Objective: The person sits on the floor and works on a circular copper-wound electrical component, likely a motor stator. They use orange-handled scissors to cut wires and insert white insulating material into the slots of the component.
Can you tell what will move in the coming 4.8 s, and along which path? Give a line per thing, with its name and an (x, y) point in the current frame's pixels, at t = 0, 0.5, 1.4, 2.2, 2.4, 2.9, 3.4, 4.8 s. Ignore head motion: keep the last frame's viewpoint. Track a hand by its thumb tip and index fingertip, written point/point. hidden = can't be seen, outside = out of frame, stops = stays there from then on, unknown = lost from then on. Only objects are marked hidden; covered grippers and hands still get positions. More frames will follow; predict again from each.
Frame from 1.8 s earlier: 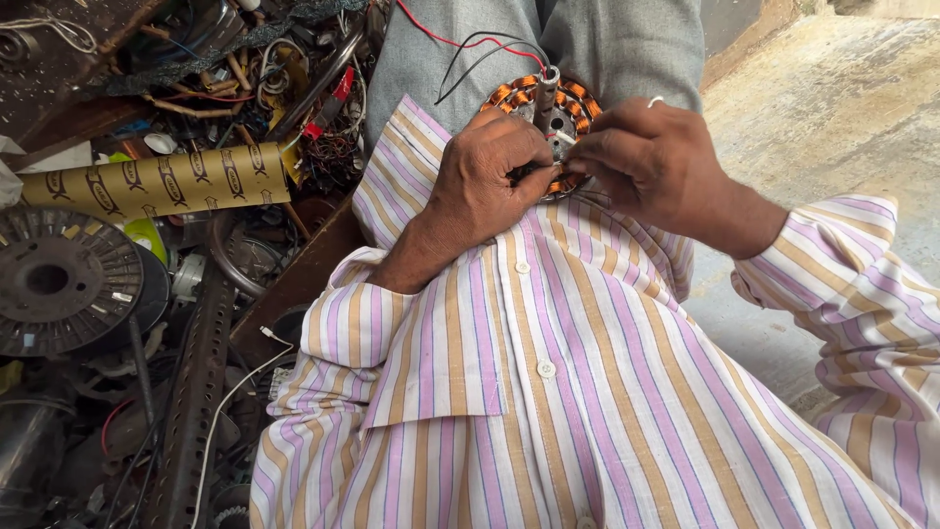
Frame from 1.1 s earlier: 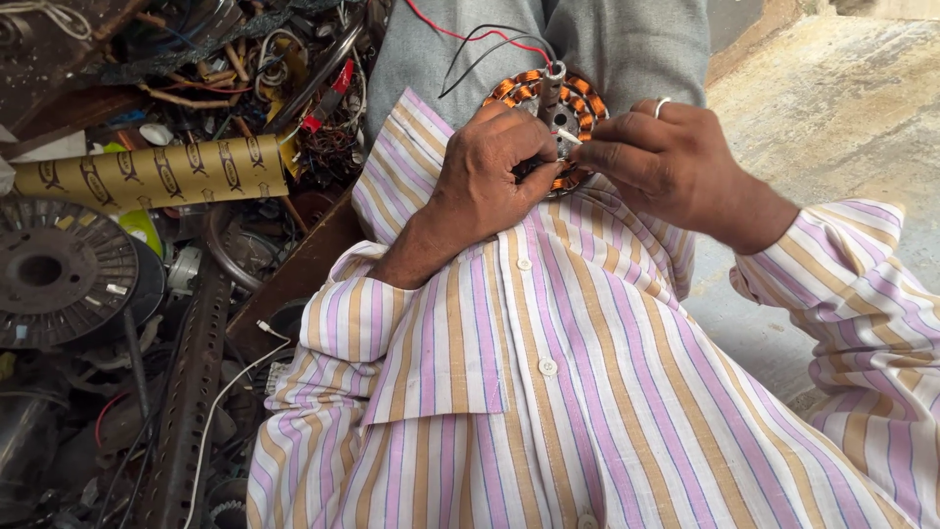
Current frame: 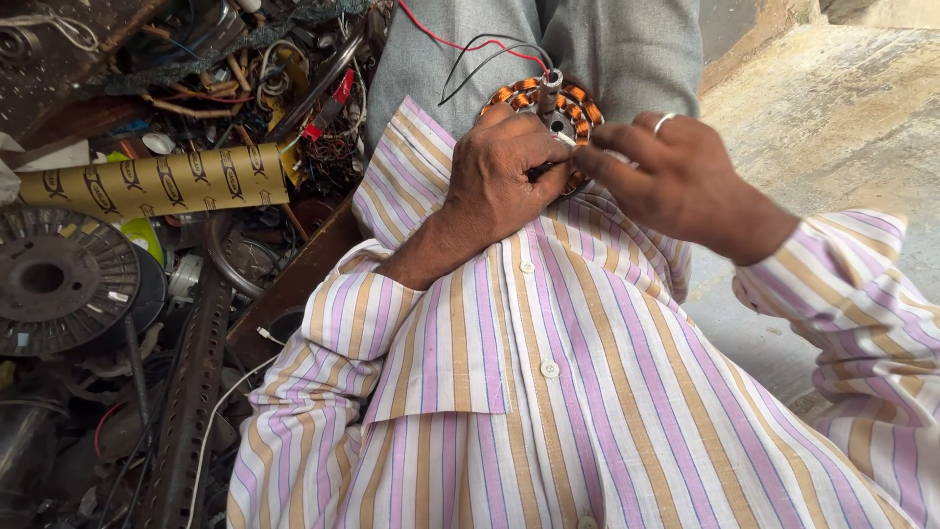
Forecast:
copper-wound motor stator: (546, 131) (546, 131) (554, 115) (562, 142) (553, 142) (555, 131) (554, 134) (557, 139)
left hand: (571, 167)/(561, 160) (573, 168)/(562, 160) (579, 160)/(568, 137) (552, 154)/(548, 118) (514, 172)/(509, 141) (546, 155)/(550, 143) (564, 155)/(562, 146) (557, 153)/(558, 145)
right hand: (602, 169)/(588, 147) (585, 151)/(600, 156) (599, 128)/(600, 128) (615, 120)/(639, 64) (594, 129)/(605, 98) (556, 161)/(559, 140) (585, 148)/(592, 146) (604, 131)/(601, 119)

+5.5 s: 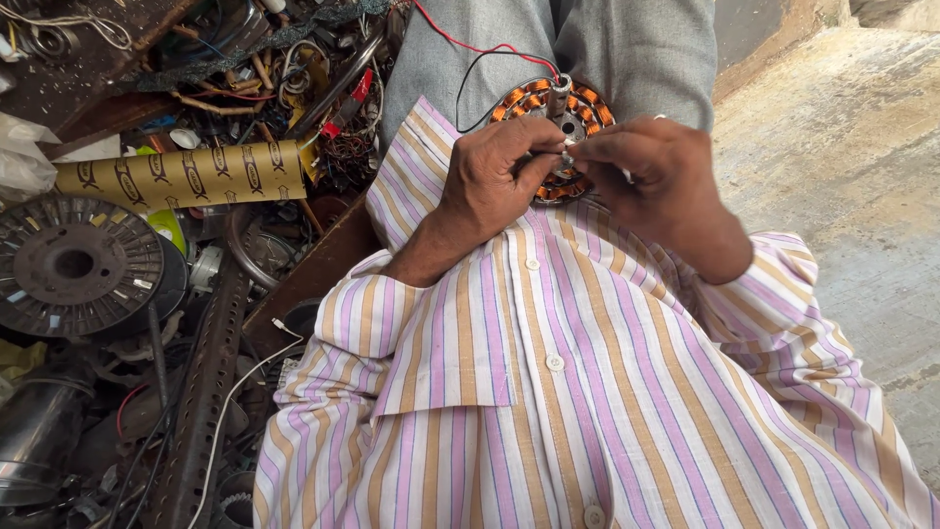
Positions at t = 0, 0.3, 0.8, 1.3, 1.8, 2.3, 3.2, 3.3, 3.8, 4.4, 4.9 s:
left hand: (557, 154)/(553, 133) (553, 151)/(548, 138) (564, 148)/(550, 141) (565, 150)/(560, 135) (556, 149)/(554, 139) (569, 169)/(565, 145) (574, 181)/(569, 159) (573, 172)/(566, 161) (567, 164)/(560, 156) (552, 169)/(548, 126) (444, 102)/(438, 88)
right hand: (586, 156)/(582, 146) (587, 153)/(586, 140) (594, 157)/(588, 145) (605, 148)/(600, 141) (582, 162)/(581, 142) (582, 162)/(583, 139) (595, 163)/(601, 151) (596, 160)/(606, 149) (611, 173)/(600, 141) (594, 138)/(605, 130) (582, 98)/(600, 85)

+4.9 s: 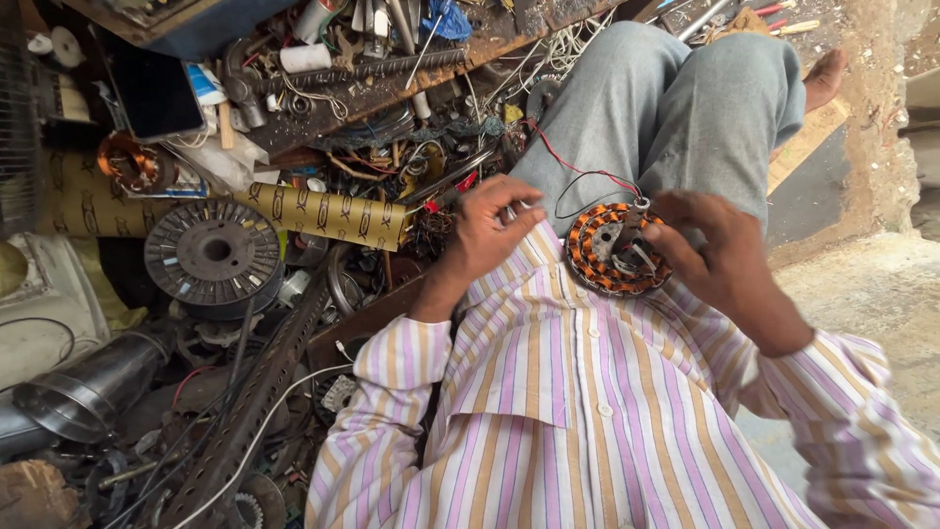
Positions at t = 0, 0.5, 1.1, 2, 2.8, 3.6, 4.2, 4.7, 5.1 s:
copper-wound motor stator: (618, 250) (689, 200) (643, 178) (639, 182) (631, 189) (636, 188) (636, 185) (631, 192) (631, 193)
orange-handled scissors: hidden (612, 235) (612, 235) (666, 302) (683, 308) (712, 331) (684, 328) (651, 304) (633, 287)
left hand: (541, 210)/(539, 199) (396, 212)/(396, 207) (531, 230)/(539, 223) (651, 248)/(666, 224) (631, 242)/(634, 225) (641, 235)/(660, 219) (662, 243)/(662, 233) (629, 219)/(628, 215) (626, 217)/(627, 210)
right hand: (649, 232)/(665, 226) (712, 150)/(698, 164) (646, 141)/(651, 143) (681, 290)/(690, 282) (739, 329)/(688, 254) (755, 357)/(700, 309) (736, 353)/(677, 306) (698, 321)/(649, 284) (674, 296)/(637, 271)

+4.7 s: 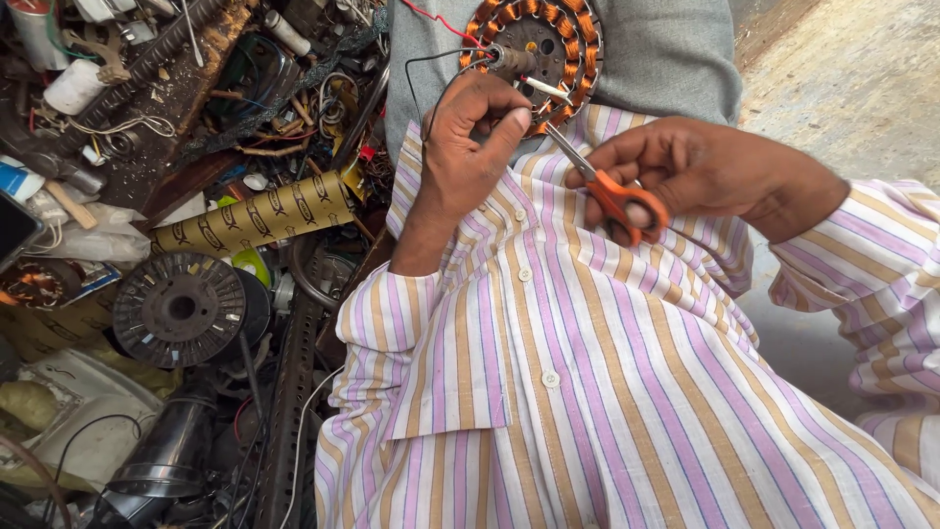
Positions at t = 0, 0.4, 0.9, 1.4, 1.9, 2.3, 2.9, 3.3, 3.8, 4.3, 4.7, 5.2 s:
copper-wound motor stator: (532, 59) (533, 60) (534, 48) (538, 21) (538, 21) (538, 21) (538, 21) (525, 46) stops
orange-handled scissors: (604, 187) (580, 172) (569, 163) (661, 128) (617, 135) (569, 137) (578, 162) stops
left hand: (523, 115)/(520, 110) (521, 112)/(517, 104) (523, 118)/(517, 114) (457, 175)/(457, 167) (197, 167)/(189, 164) (93, 115)/(85, 111) (240, 132)/(232, 125) (491, 122)/(504, 91) (517, 104)/(525, 82) (523, 110)/(521, 90) (524, 97)/(520, 83) (513, 101)/(509, 82)
right hand: (636, 216)/(574, 186) (603, 192)/(558, 172) (583, 190)/(548, 161) (665, 175)/(624, 118) (645, 171)/(627, 138) (579, 167)/(551, 136) (500, 142)/(481, 83) (539, 132)/(529, 106) (535, 112)/(550, 94) (542, 104)/(560, 108) (542, 113)/(552, 82) (562, 88)/(565, 75)

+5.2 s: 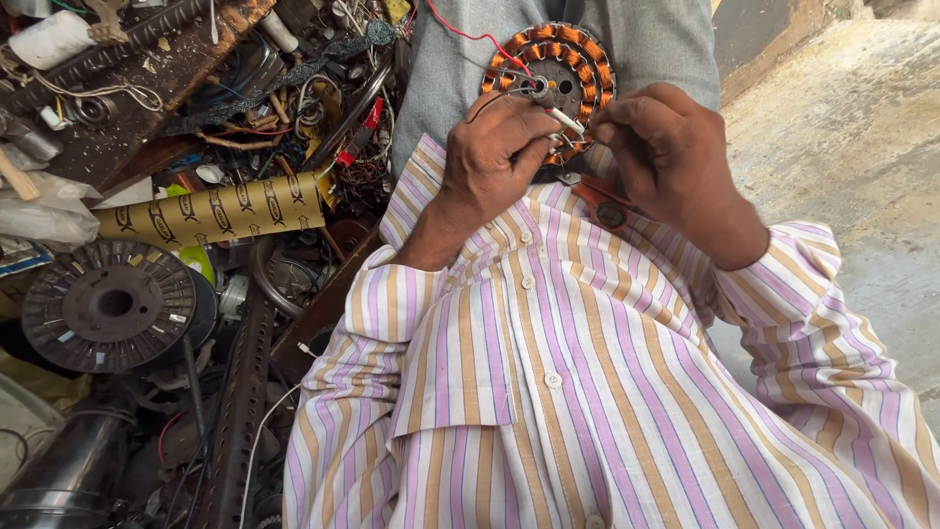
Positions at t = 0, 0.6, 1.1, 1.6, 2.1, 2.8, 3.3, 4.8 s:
right hand: (599, 134)/(605, 123) (580, 161)/(584, 147) (576, 147)/(587, 142) (568, 136)/(590, 140) (572, 136)/(588, 130) (569, 157)/(576, 138) (570, 157)/(575, 129) (569, 151)/(570, 132)

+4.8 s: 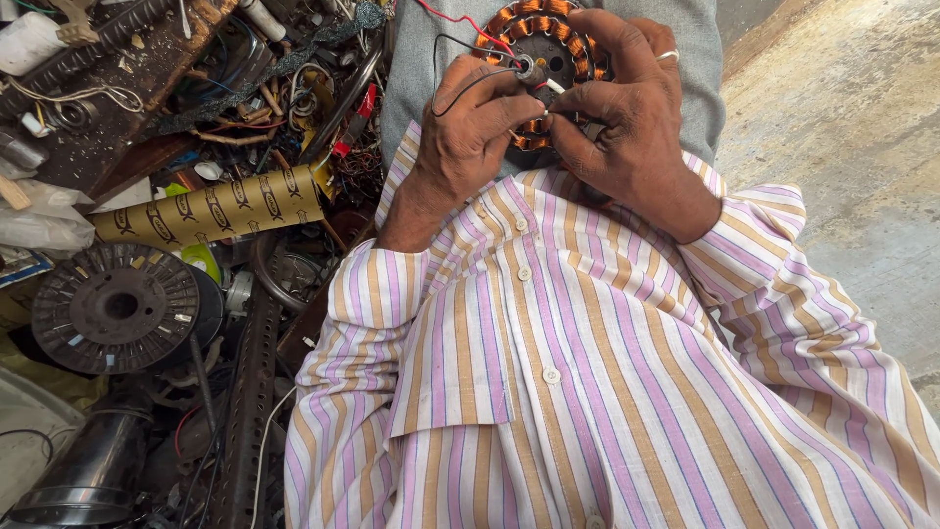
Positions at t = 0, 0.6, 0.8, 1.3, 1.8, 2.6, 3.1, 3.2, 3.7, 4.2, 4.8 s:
copper-wound motor stator: (542, 68) (540, 68) (537, 66) (535, 69) (538, 75) (541, 68) (542, 71) (540, 72) (539, 76) (561, 117) (541, 105)
left hand: (523, 111)/(538, 105) (513, 109)/(527, 90) (509, 101)/(516, 91) (500, 101)/(512, 92) (500, 101)/(506, 87) (534, 128)/(536, 107) (531, 124)/(527, 119) (524, 120)/(525, 115) (540, 113)/(521, 74) (568, 74)/(550, 63) (317, 141)/(316, 127)
right hand: (562, 130)/(562, 110) (553, 125)/(553, 104) (534, 113)/(540, 101) (532, 115)/(536, 99) (563, 129)/(555, 111) (548, 148)/(555, 129) (576, 145)/(585, 126) (565, 163)/(585, 130) (568, 168)/(575, 144) (585, 120)/(595, 114) (620, 86)/(634, 87)

